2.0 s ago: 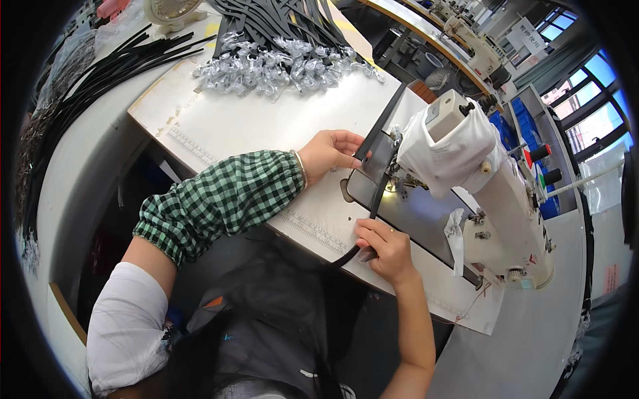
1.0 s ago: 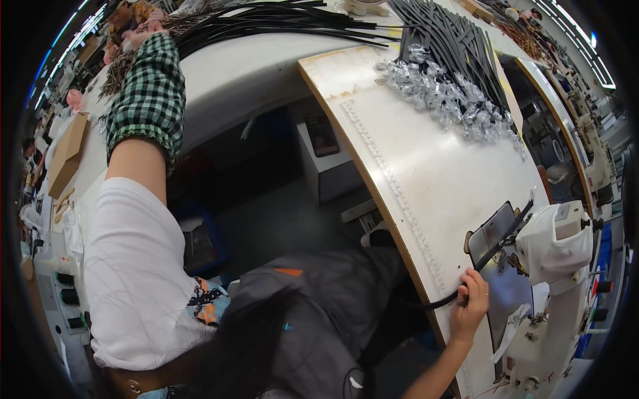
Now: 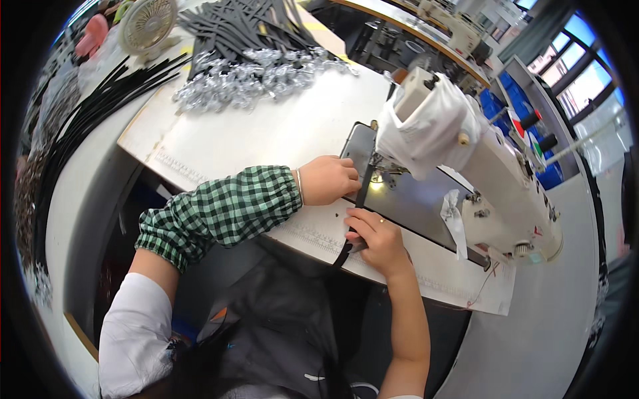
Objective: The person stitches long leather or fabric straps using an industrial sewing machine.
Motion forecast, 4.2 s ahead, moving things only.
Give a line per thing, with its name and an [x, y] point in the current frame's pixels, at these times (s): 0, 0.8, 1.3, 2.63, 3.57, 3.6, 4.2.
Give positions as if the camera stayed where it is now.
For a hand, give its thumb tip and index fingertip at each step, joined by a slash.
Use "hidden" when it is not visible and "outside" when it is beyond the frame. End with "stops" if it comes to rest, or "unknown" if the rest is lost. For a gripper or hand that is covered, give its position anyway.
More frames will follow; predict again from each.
black strap with plastic-wrapped clasps: [351, 235] [353, 214] [360, 200] hidden [365, 187] stops
right hand: [349, 232]/[352, 222] [341, 235]/[349, 227] [340, 237]/[348, 228] [533, 161]/[520, 150] [525, 165]/[521, 156] [526, 164]/[522, 157] [533, 185]/[524, 157]

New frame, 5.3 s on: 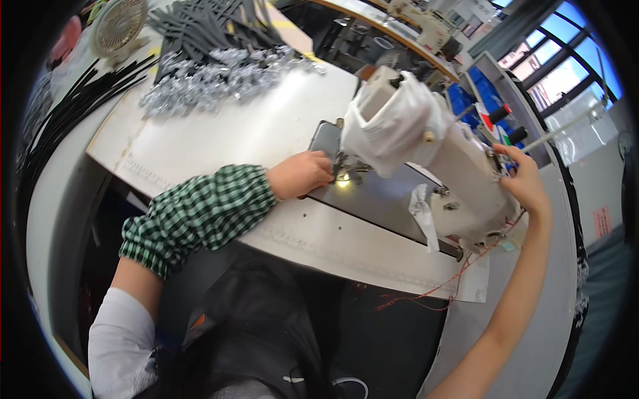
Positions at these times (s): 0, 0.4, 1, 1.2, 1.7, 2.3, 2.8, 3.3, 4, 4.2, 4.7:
black strap with plastic-wrapped clasps: [356, 92] [355, 92] [359, 93] [355, 92] [353, 91] [316, 85] [315, 79] stops
left hand: [324, 185]/[329, 180] [327, 177]/[331, 175] [339, 156]/[342, 152] [335, 154]/[341, 150] [336, 155]/[339, 151] [328, 167]/[325, 163] [329, 166]/[325, 162] stops
right hand: [507, 180]/[495, 149] [518, 182]/[521, 150] [541, 231]/[542, 234] [531, 237]/[524, 241] [531, 239]/[525, 241] [529, 238]/[523, 241] [530, 244]/[524, 240] [527, 242]/[520, 242] [539, 234]/[533, 237] [532, 237]/[524, 237] [532, 239]/[526, 239]

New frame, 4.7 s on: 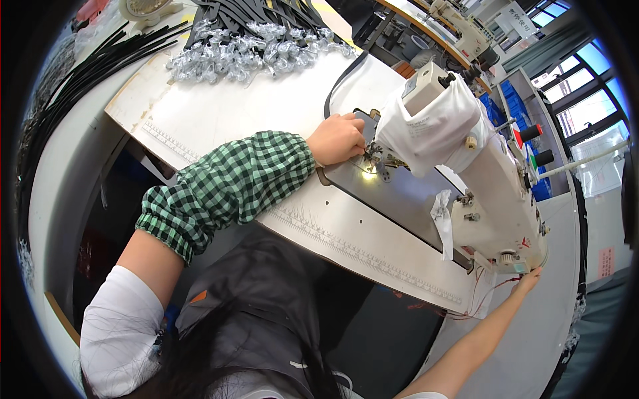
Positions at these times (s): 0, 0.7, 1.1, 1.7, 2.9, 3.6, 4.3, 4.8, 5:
black strap with plastic-wrapped clasps: [357, 62] [356, 61] [354, 82] [351, 92] [265, 292] [315, 281] [310, 292] [324, 264] [328, 254]
thread snips on a red string: hidden hidden hidden hidden [322, 285] hidden hidden [312, 300] [315, 296]
left hand: [361, 152]/[359, 149] [360, 152]/[358, 146] [354, 201]/[352, 199] [356, 187]/[356, 182] [326, 228]/[348, 206] [336, 199]/[349, 183] [345, 192]/[354, 171] stops
right hand: [541, 266]/[535, 265] [532, 267]/[527, 263] [526, 272]/[524, 265] [480, 272]/[473, 268] [308, 277]/[307, 279] [281, 301]/[276, 297] [275, 328]/[265, 322] [299, 298]/[288, 292] [278, 324]/[268, 319]

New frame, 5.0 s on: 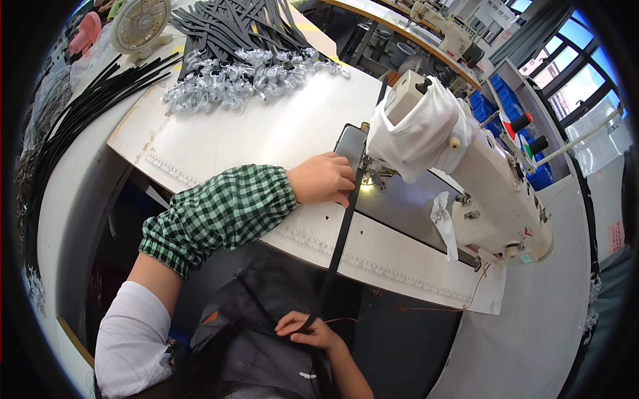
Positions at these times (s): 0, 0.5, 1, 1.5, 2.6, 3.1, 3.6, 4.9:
black strap with plastic-wrapped clasps: [333, 267] [341, 248] [343, 233] [348, 216] [354, 198] [357, 181] [359, 177] [376, 108]
thread snips on a red string: [325, 308] [331, 297] [333, 297] [335, 296] [325, 315] [342, 301] [340, 290] [364, 215]
right hand: [291, 339]/[281, 334] [314, 294]/[305, 290] [286, 336]/[278, 333] [317, 295]/[307, 293] [306, 317]/[300, 313] [330, 289]/[318, 285] [345, 277]/[339, 260] [363, 217]/[365, 205]

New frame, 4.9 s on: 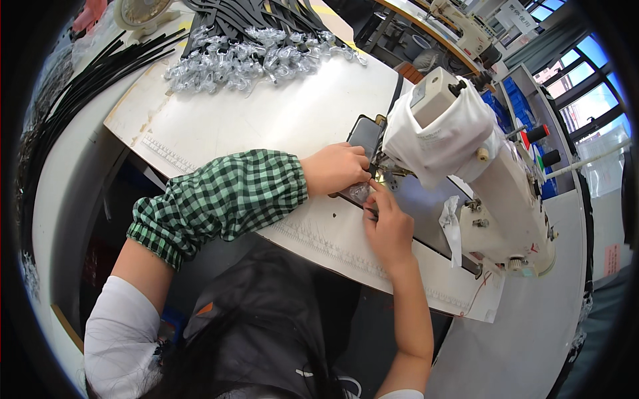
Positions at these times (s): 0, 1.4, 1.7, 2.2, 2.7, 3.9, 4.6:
black strap with plastic-wrapped clasps: [393, 100] [396, 90] [397, 89] [407, 90] [397, 90] stops
left hand: [350, 184]/[363, 177] [357, 181]/[363, 175] [358, 180]/[365, 174] [363, 178]/[368, 175] [359, 179]/[366, 172] stops
right hand: [370, 214]/[374, 202] [551, 267]/[545, 268] [546, 267]/[540, 265] [559, 263]/[554, 264] [543, 273]/[539, 268] [553, 260]/[546, 262] [557, 261]/[550, 262]

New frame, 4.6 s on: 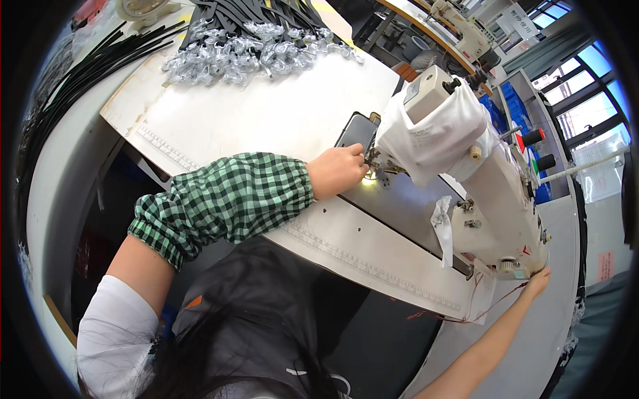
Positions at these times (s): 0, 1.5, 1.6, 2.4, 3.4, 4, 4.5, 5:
black strap with plastic-wrapped clasps: [397, 90] [394, 99] [389, 96] [382, 101] [382, 101] [382, 101] hidden hidden
black strap with plastic-wrapped clasps: hidden hidden hidden [202, 12] [227, 228] [282, 322] [272, 256] [279, 254]
left hand: [351, 175]/[357, 169] [356, 154]/[355, 149] [352, 137]/[349, 133] [222, 44]/[237, 34] [331, 195]/[332, 192] [328, 170]/[345, 143] [337, 176]/[352, 168] [360, 141]/[378, 134]
right hand: [548, 267]/[542, 268] [532, 296]/[530, 294] [534, 261]/[532, 263] [524, 260]/[518, 257] [269, 283]/[252, 282] [292, 287]/[280, 290] [527, 289]/[525, 283] [527, 277]/[524, 269]

